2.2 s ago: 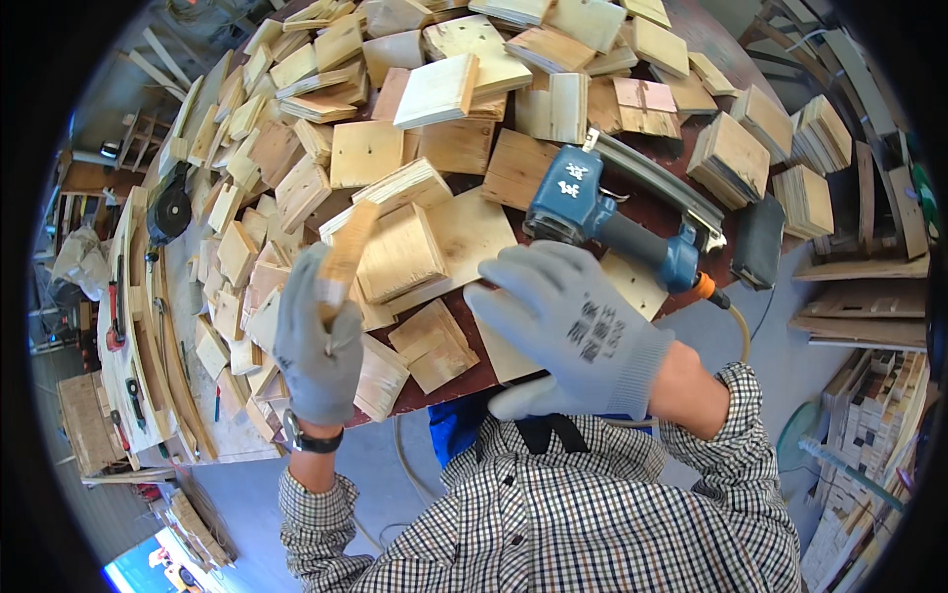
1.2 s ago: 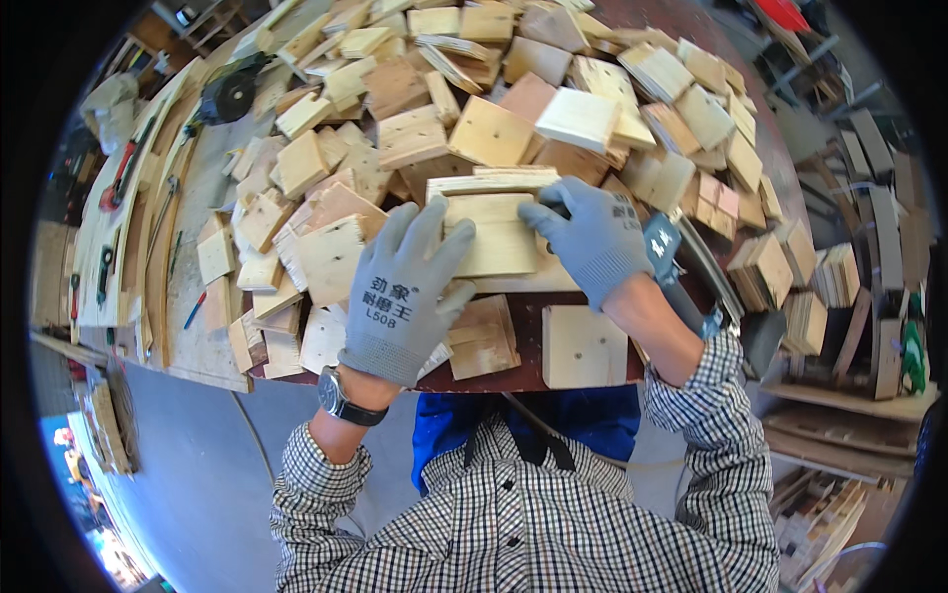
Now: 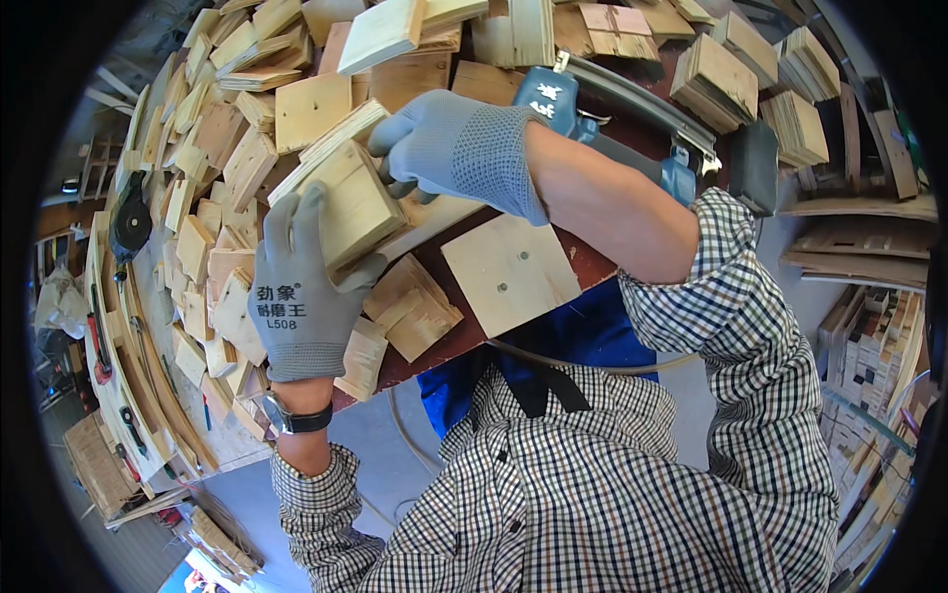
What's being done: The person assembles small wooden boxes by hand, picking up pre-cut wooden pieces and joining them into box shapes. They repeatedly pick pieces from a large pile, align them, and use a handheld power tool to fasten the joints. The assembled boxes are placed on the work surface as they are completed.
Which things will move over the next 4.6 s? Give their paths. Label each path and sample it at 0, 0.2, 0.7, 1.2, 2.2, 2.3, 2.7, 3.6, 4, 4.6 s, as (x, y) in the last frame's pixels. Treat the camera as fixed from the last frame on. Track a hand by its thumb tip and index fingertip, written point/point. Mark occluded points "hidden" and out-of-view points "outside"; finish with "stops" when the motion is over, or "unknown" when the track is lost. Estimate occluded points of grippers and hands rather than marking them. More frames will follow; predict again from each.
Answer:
blue pneumatic nail gun: (600, 126) (600, 126) (600, 126) (600, 126) (600, 126) (600, 126) (585, 131) (640, 6) (405, 100) (398, 98)
pale plywood square with a seam: (350, 200) (335, 204) (185, 292) (359, 386) (346, 389) stops
yellowish grained plywood square: (370, 237) (353, 230) (212, 295) (416, 378) hidden hidden hidden hidden hidden hidden
orange-brown plywood block: hidden hidden (393, 200) (352, 222) (329, 230) (329, 230) (357, 207) (353, 219) (354, 213) (351, 220)
left hand: (356, 261)/(314, 186) (354, 253)/(302, 184) (239, 319)/(228, 328) (393, 416)/(329, 372) (334, 299)/(277, 245) (370, 277)/(334, 209) (364, 254)/(330, 155) (364, 258)/(342, 244) (362, 248)/(349, 245) (349, 246)/(312, 198)
right hand: (382, 176)/(372, 178) (369, 179)/(360, 181) (456, 72)/(443, 71) (416, 246)/(391, 194) (579, 126)/(590, 80) (595, 184)/(606, 112) (584, 189)/(591, 108) (626, 106)/(602, 55) (428, 177)/(436, 124) (423, 162)/(417, 124)

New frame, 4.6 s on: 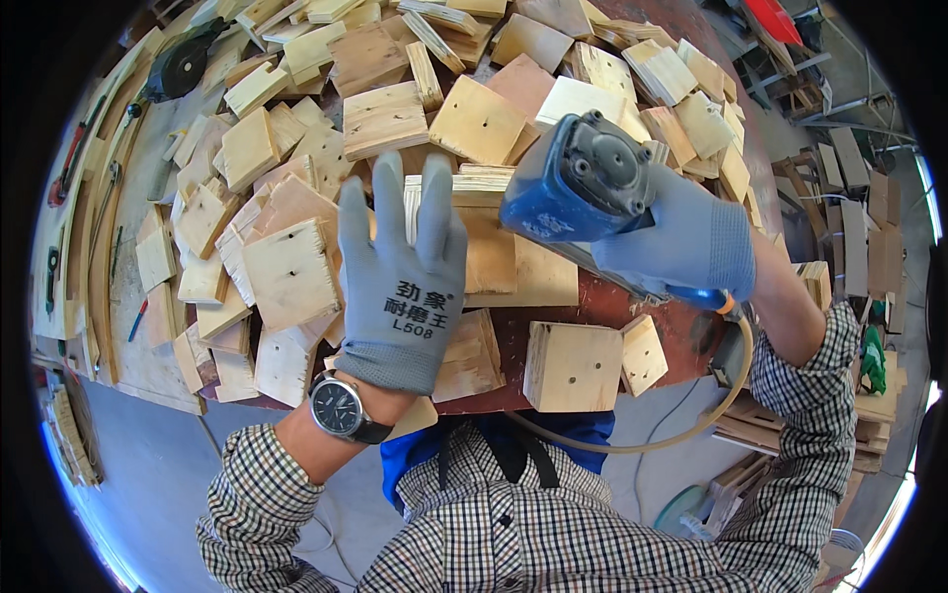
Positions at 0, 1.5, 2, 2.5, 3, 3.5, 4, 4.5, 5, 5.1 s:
blue pneumatic nail gun: (592, 193) (567, 187) (575, 191) (576, 191) (504, 236) (491, 234) (502, 220) (494, 235) (469, 243) (482, 245)
left hand: (434, 264)/(443, 201) (438, 289)/(435, 176) (452, 290)/(443, 178) (443, 293)/(426, 168) (360, 379)/(308, 297) (410, 355)/(343, 248) (422, 331)/(381, 224) (436, 312)/(397, 212) (424, 330)/(386, 231) (432, 329)/(394, 229)
right hand: (590, 262)/(578, 215) (575, 260)/(574, 224) (590, 248)/(581, 227) (579, 256)/(570, 238) (540, 303)/(540, 272) (537, 296)/(547, 282) (546, 293)/(553, 270) (540, 302)/(552, 272) (527, 303)/(542, 282) (532, 306)/(546, 285)

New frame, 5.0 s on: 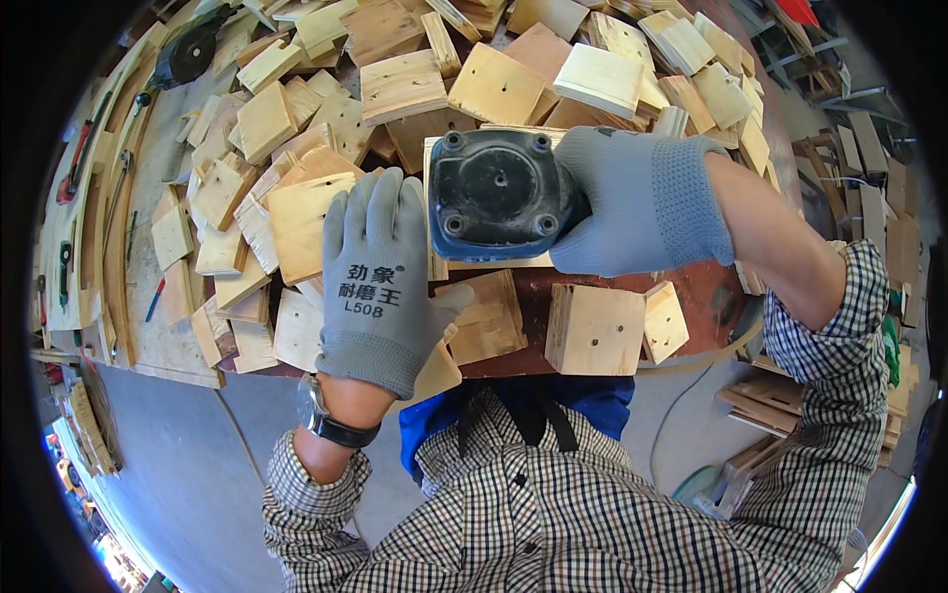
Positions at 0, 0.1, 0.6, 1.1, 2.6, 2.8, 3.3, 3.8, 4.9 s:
blue pneumatic nail gun: (501, 196) (515, 197) (739, 244) (692, 269) (700, 259) stops
pale plywood square with a seam: (430, 371) (430, 371) (430, 371) (430, 371) (430, 371) (430, 371) (417, 338) (417, 342) (518, 204)
orange-brown plywood block: (510, 217) (510, 217) (510, 217) (514, 214) (537, 204) (536, 214) (517, 219) (506, 223) hidden
left hand: (451, 289)/(416, 188) (460, 288)/(424, 185) (455, 264)/(455, 157) (470, 235)/(529, 203) (476, 250)/(495, 134) (406, 294)/(392, 194) (443, 380)/(399, 289) (435, 381)/(387, 291) (470, 262)/(486, 184)
right hand: (559, 257)/(574, 239) (564, 260)/(578, 241) (711, 302)/(715, 243) (670, 302)/(707, 242) (559, 221)/(574, 186) (556, 230)/(575, 183) (541, 241)/(579, 210) (537, 266)/(559, 195) (551, 251)/(572, 212)

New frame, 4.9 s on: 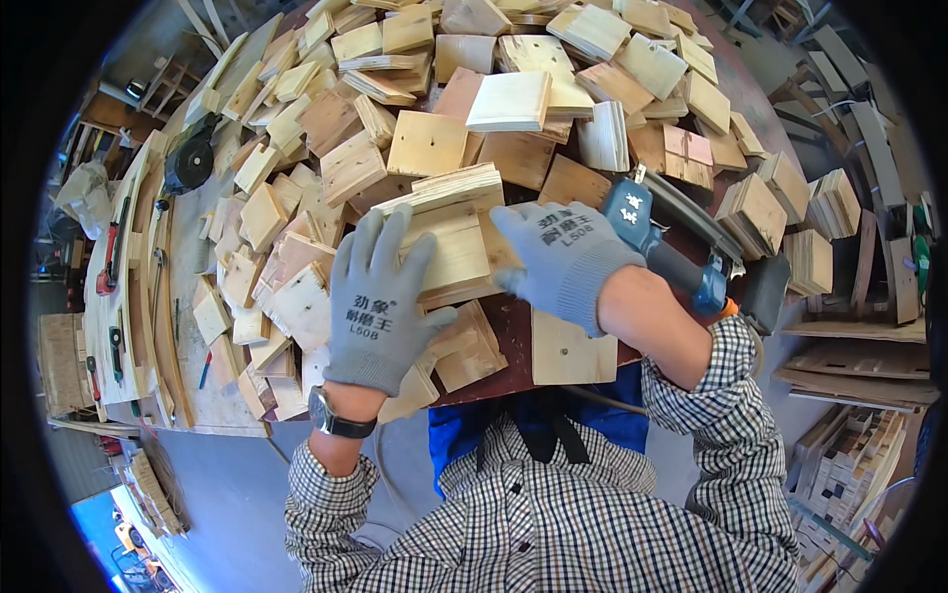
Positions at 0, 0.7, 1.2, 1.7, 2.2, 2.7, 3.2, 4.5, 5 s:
yellowish grained plywood square: (409, 393) (409, 393) (395, 380) (402, 377) (398, 369) (378, 377) (399, 383) (417, 275) (398, 264)
left hand: (441, 305)/(429, 237) (432, 302)/(418, 256) (417, 399)/(365, 332) (420, 412)/(370, 339) (420, 402)/(365, 338) (413, 413)/(333, 350) (433, 410)/(355, 361) (418, 323)/(382, 232) (414, 308)/(359, 220)
right hand: (500, 278)/(517, 237) (488, 289)/(510, 244) (478, 302)/(478, 211) (488, 286)/(488, 211) (476, 292)/(480, 213) (433, 289)/(491, 238) (474, 294)/(469, 230) (506, 258)/(490, 205) (477, 284)/(473, 220)

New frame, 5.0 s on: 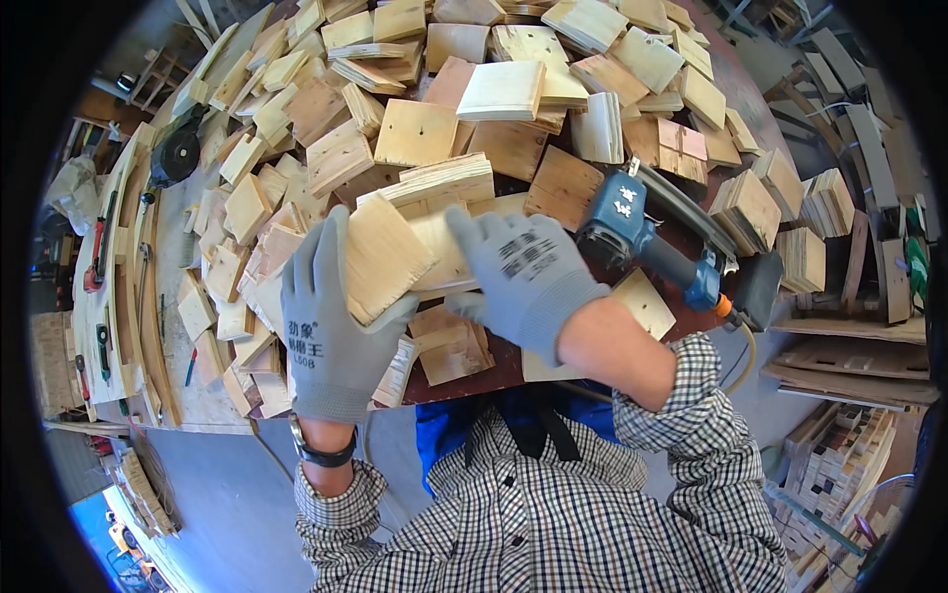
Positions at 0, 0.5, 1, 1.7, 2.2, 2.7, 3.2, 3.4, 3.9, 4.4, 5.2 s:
pale plywood square with a seam: (444, 249) (523, 194) (583, 165) (533, 183) (554, 186) (563, 164) (654, 160) (594, 208) (369, 272) (286, 256) (267, 254)
yellowish grained plywood square: (382, 258) (372, 278) (441, 240) (437, 237) (436, 243) (435, 250) (430, 257) (430, 248) (430, 248) (430, 248) (441, 243)
whitish plywood block: (502, 90) (502, 90) (502, 90) (502, 90) (502, 90) (502, 90) (502, 90) (502, 90) (502, 90) (521, 82) (477, 128)
grey-tan plywood square: (456, 44) (456, 44) (456, 44) (456, 44) (456, 44) (456, 44) (456, 44) (456, 44) (456, 44) (456, 44) (418, 34)
left hand: (399, 302)/(343, 212) (388, 325)/(327, 239) (442, 297)/(435, 221) (415, 287)/(408, 233) (419, 295)/(406, 240) (422, 301)/(406, 254) (422, 316)/(397, 264) (489, 362)/(415, 247) (422, 338)/(350, 255) (334, 298)/(276, 242) (463, 287)/(454, 228)
right hand: (463, 277)/(459, 212) (575, 228)/(568, 177) (631, 207)/(627, 154) (600, 227)/(587, 166) (607, 226)/(603, 172) (608, 222)/(614, 161) (683, 239)/(702, 181) (634, 273)/(632, 222) (538, 161)/(538, 74) (541, 117)/(549, 47) (384, 59)/(394, 39)

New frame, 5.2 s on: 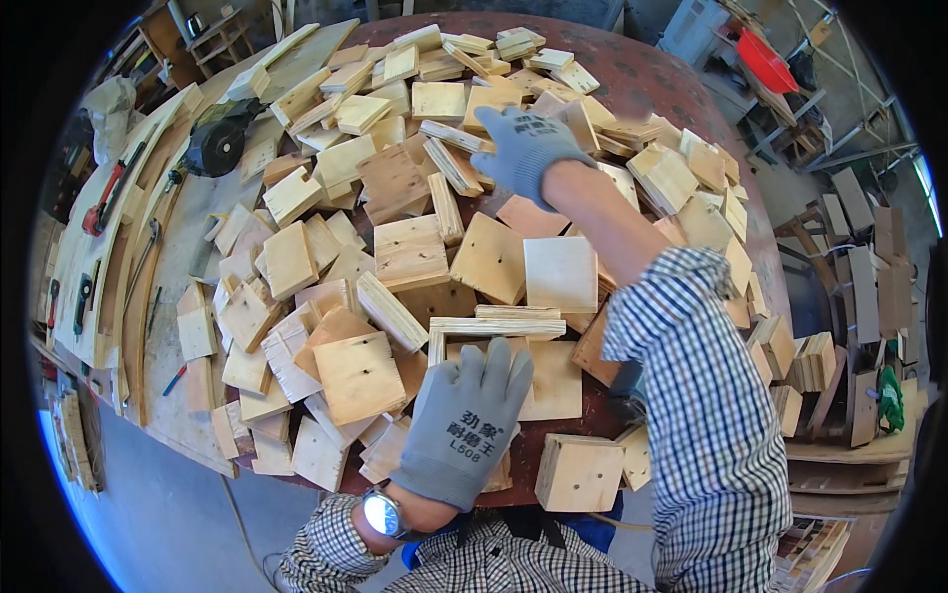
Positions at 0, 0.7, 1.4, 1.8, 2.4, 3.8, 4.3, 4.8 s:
yellowish grained plywood square: (486, 363) (531, 393) (362, 382) (378, 364) (380, 355) (362, 361) stops
grey-tan plywood square: (511, 133) (558, 134) (601, 250) (506, 209) stops
pinkish-brown plywood square: (563, 116) (563, 116) (563, 116) (562, 122) (604, 165) (478, 372) (475, 376) (545, 294)
left hand: (500, 412)/(509, 359) (511, 439)/(528, 376) (380, 412)/(341, 345) (391, 380)/(363, 321) (392, 376)/(366, 318) (380, 376)/(363, 314) (374, 381)/(356, 320) (375, 384)/(356, 322)
right hand: (478, 153)/(489, 130) (613, 154)/(587, 155) (652, 254)/(631, 258) (575, 139)/(597, 131) (635, 192)/(637, 174) (514, 425)/(508, 370) (511, 430)/(511, 380) (578, 348)/(585, 322)

